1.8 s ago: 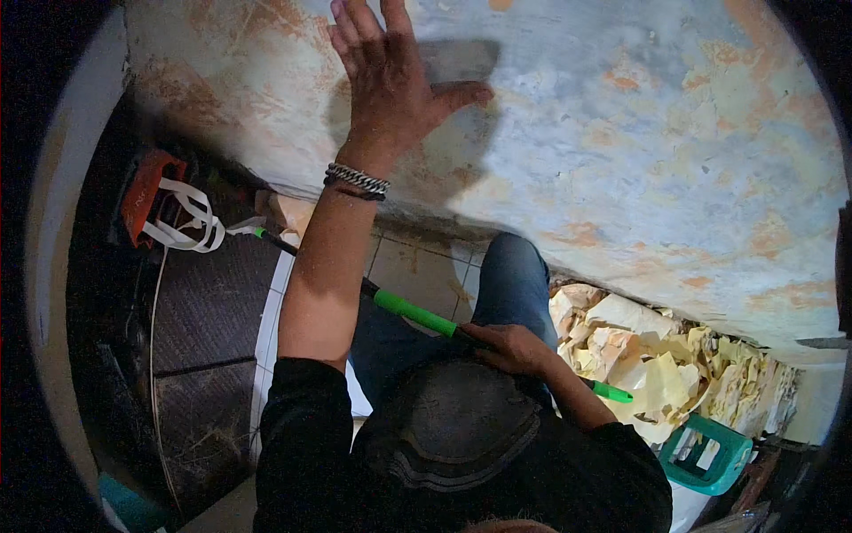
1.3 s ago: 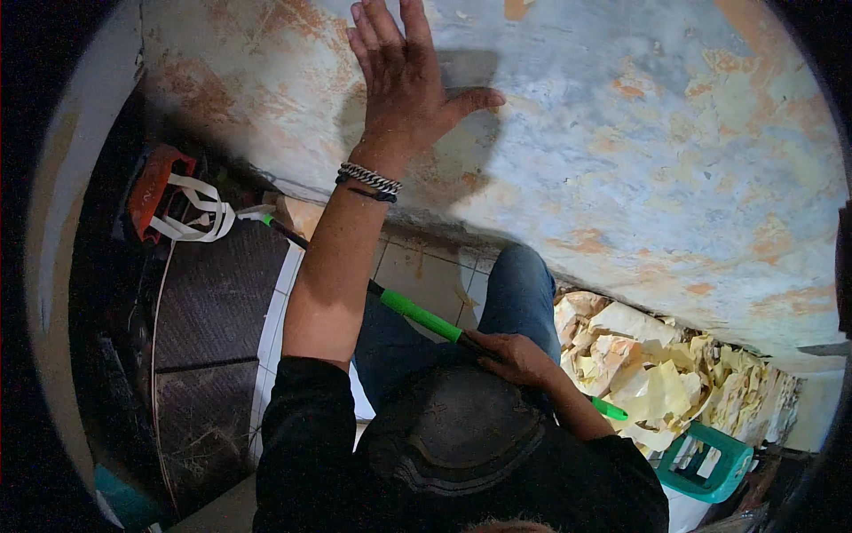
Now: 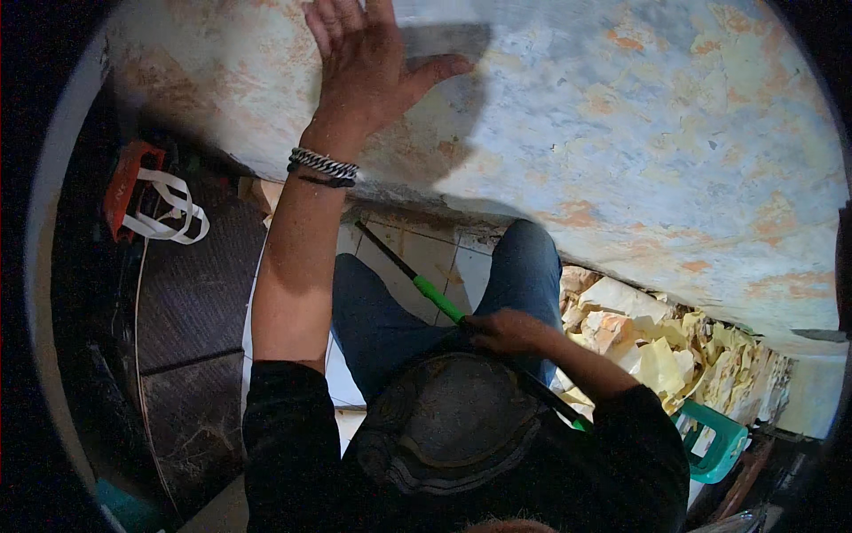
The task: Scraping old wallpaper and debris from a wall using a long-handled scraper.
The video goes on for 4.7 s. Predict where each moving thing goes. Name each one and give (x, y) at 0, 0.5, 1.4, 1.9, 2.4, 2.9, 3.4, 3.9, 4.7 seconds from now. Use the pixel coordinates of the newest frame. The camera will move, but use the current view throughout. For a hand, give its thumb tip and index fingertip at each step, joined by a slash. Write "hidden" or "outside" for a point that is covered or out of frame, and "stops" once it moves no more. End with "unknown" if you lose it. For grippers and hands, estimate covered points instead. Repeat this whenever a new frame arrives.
small brownish wallpaper scrap: hidden hidden (458, 225) (445, 250) stops
torn whitish wallpaper piece: hidden hidden hidden hidden hidden hidden (482, 223) (486, 251) (486, 251)
right hand: (475, 338)/(464, 314) (476, 210)/(471, 203) (475, 215)/(472, 216) (477, 209)/(466, 205) (479, 207)/(470, 202) (510, 212)/(500, 198) (507, 228)/(500, 219) (520, 247)/(515, 242) (517, 242)/(514, 247)

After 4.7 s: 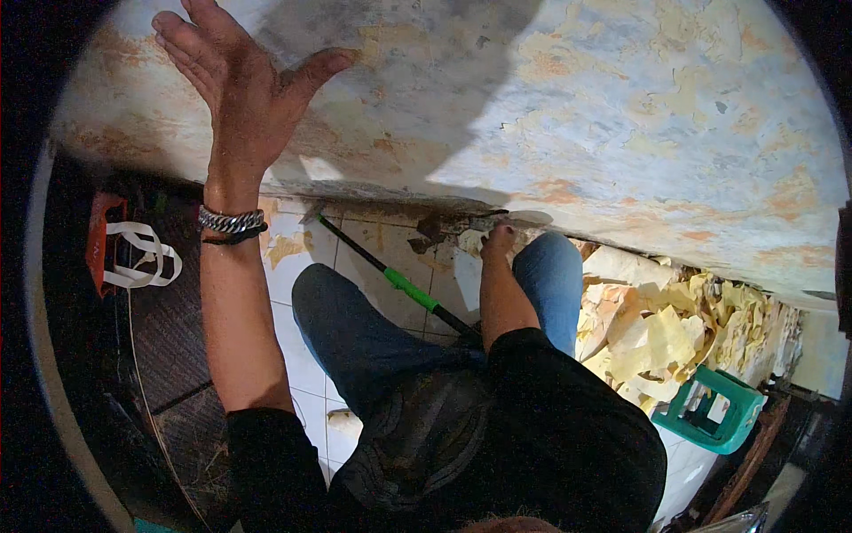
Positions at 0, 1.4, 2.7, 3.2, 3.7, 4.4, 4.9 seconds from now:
left hand: (349, 60)/(204, 2) (350, 65)/outside (347, 63)/(199, 2) (347, 57)/outside (355, 53)/outside (370, 49)/outside (373, 50)/outside
right hand: (511, 217)/(508, 222) (491, 215)/(505, 219) (489, 221)/(497, 219) (500, 219)/(507, 220) (494, 221)/(499, 224) (436, 187)/(432, 191) (425, 201)/(426, 198)

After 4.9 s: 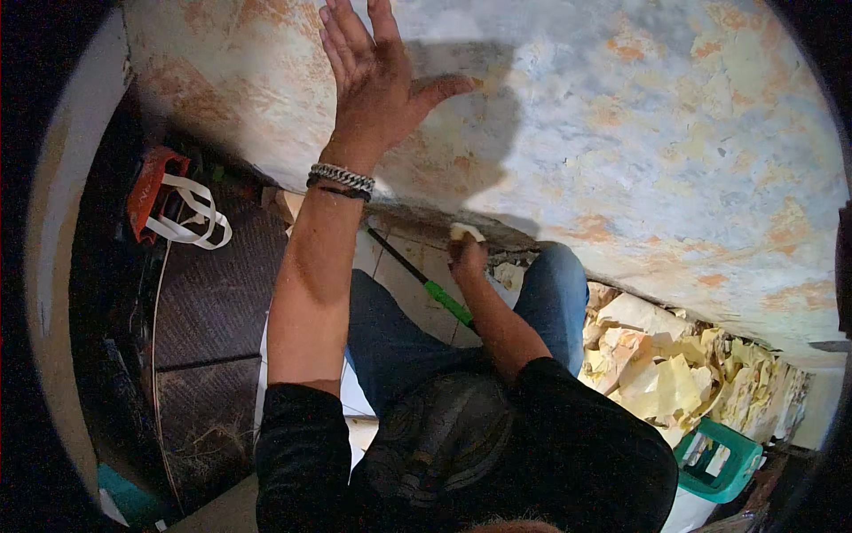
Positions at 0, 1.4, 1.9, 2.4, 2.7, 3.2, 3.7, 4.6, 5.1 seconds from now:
small cream wallpaper scrap: (466, 232) (496, 256) hidden hidden hidden hidden hidden hidden hidden
left hand: (464, 86)/outside (456, 87)/outside (417, 96)/(363, 3) (415, 94)/(355, 11) (416, 99)/(352, 15) (422, 97)/(363, 9) (406, 87)/(344, 17) (414, 92)/(344, 11) (414, 93)/(347, 13)
right hand: (461, 229)/(462, 227) (450, 205)/(444, 203) (490, 223)/(486, 220) (496, 232)/(496, 226) (495, 230)/(496, 223) (513, 226)/(508, 225) (538, 236)/(532, 230) (539, 234)/(529, 234) (536, 246)/(525, 242)

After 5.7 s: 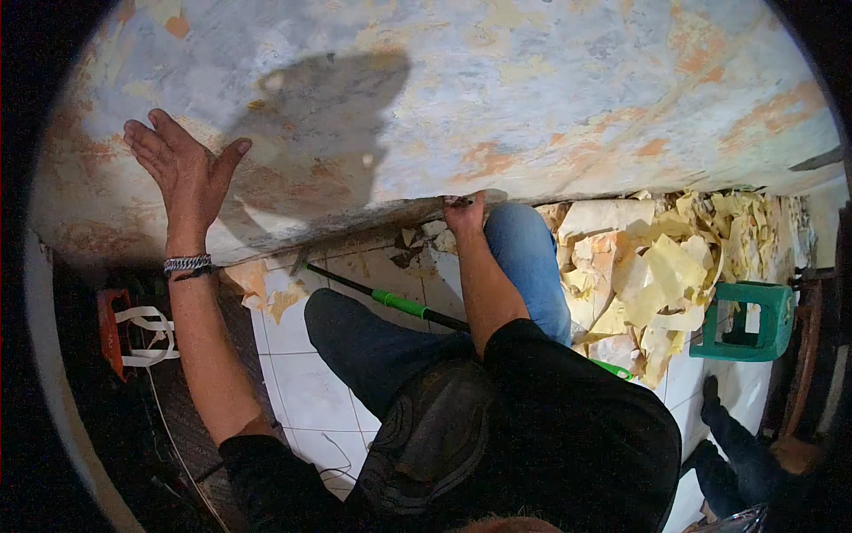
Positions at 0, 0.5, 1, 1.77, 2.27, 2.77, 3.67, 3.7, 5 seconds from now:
left hand: (243, 137)/(147, 117) (245, 136)/(149, 117) (248, 136)/(151, 116) (244, 144)/(149, 121) (243, 143)/(146, 123) (241, 147)/(145, 126) (238, 155)/(143, 135) (240, 155)/(145, 133) (257, 138)/(157, 123)
right hand: (478, 188)/(463, 183) (429, 210)/(426, 211) (423, 195)/(418, 198) (455, 200)/(448, 204) (485, 205)/(469, 201) (479, 201)/(469, 199) (459, 219)/(462, 222) (458, 220)/(462, 221) (422, 259)/(425, 250)

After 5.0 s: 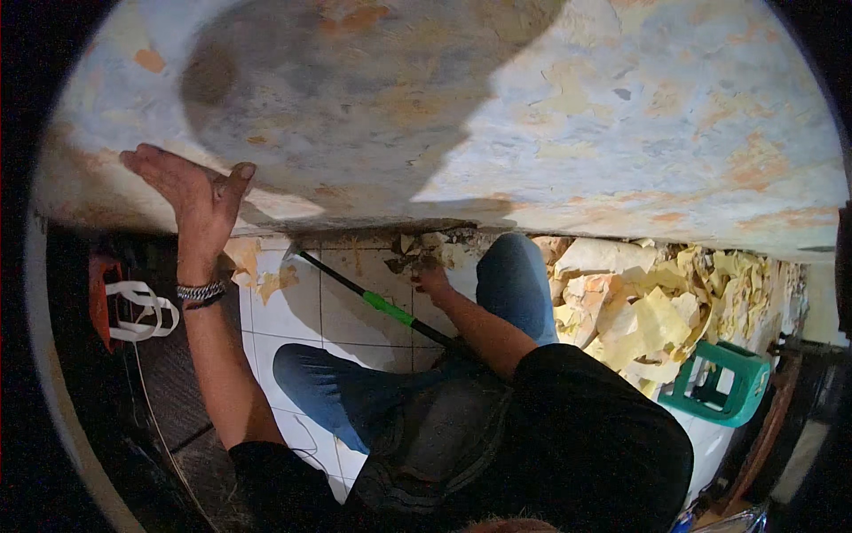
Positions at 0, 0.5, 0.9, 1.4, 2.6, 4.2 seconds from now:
left hand: (233, 194)/(135, 181) (240, 202)/(133, 189) (228, 211)/(128, 206) (232, 202)/(130, 196) unknown
right hand: (393, 288)/(396, 278) (395, 271)/(397, 271) (401, 264)/(405, 263) (454, 235)/(452, 239) (467, 241)/(452, 236) (373, 254)/(391, 249)

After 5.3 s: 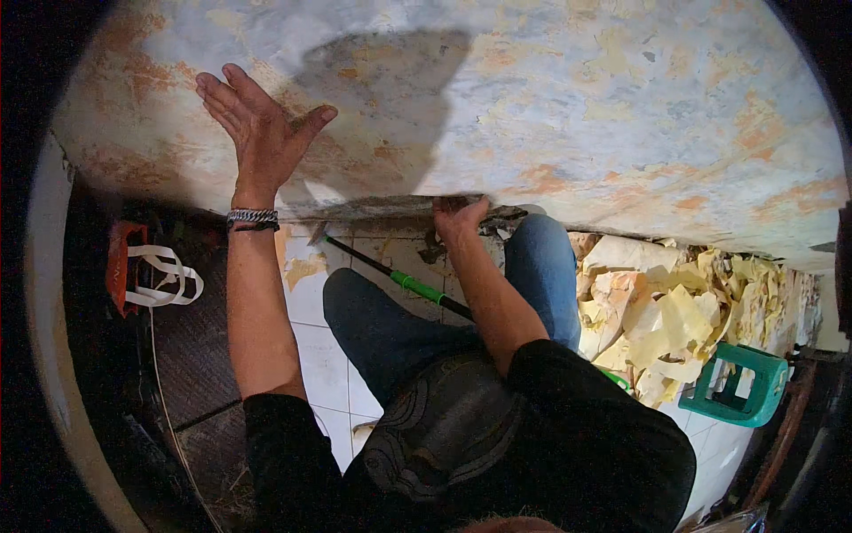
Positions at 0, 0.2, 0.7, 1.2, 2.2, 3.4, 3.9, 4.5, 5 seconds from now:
long-handled green and black scraper: (417, 286) (417, 286) (417, 286) (417, 286) (417, 286) (393, 286) (320, 445) outside hidden
right hand: (489, 193)/(464, 180) (494, 198)/(471, 183) (525, 199)/(508, 186) (512, 214)/(504, 217) (454, 194)/(447, 190) (429, 296)/(419, 268) (432, 288)/(416, 246) (531, 289)/(527, 228) (563, 302)/(576, 235)

